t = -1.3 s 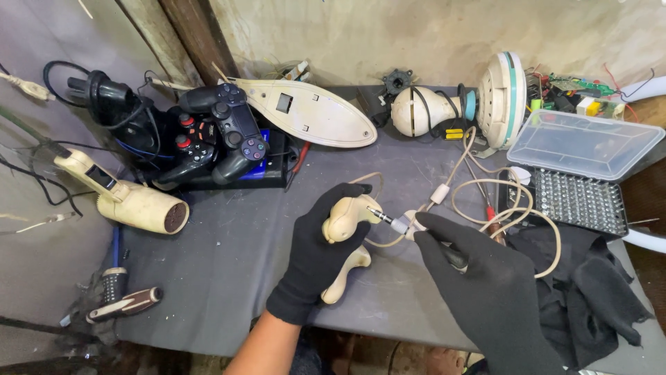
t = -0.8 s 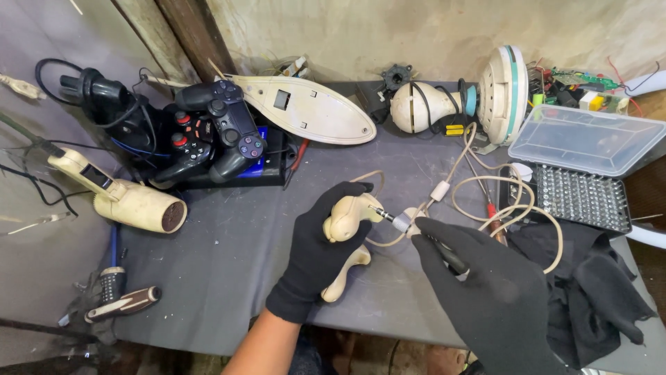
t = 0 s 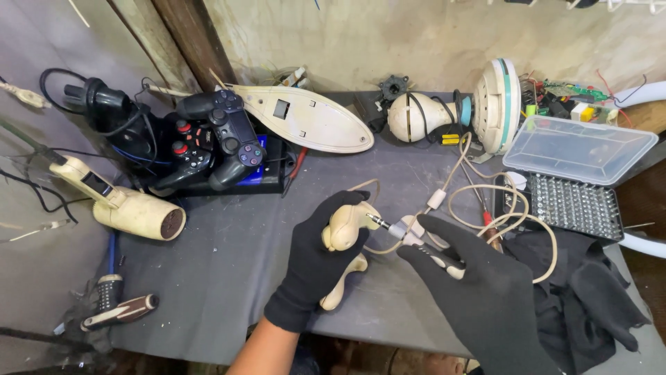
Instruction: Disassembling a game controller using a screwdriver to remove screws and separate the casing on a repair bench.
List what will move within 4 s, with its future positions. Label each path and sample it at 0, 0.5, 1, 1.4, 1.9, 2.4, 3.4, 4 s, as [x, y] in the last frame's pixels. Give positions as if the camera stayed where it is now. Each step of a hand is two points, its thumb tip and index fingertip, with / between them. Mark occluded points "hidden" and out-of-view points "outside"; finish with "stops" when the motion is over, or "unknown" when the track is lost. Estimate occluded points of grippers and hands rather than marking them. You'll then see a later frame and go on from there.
black and white precision screwdriver: [416, 245] [414, 239] [412, 240] [415, 240] [413, 240] [412, 237] [420, 241] [417, 259]
left hand: [360, 230]/[356, 196] [358, 228]/[353, 195] [358, 227]/[356, 196] [359, 228]/[355, 194] [358, 227]/[354, 195] [356, 225]/[349, 192] [352, 209]/[351, 187] [331, 215]/[327, 208]
right hand: [410, 247]/[421, 224] [413, 247]/[417, 219] [420, 244]/[420, 214] [411, 251]/[420, 211] [413, 252]/[426, 199] [418, 243]/[416, 211] [439, 251]/[425, 231] [416, 267]/[418, 252]

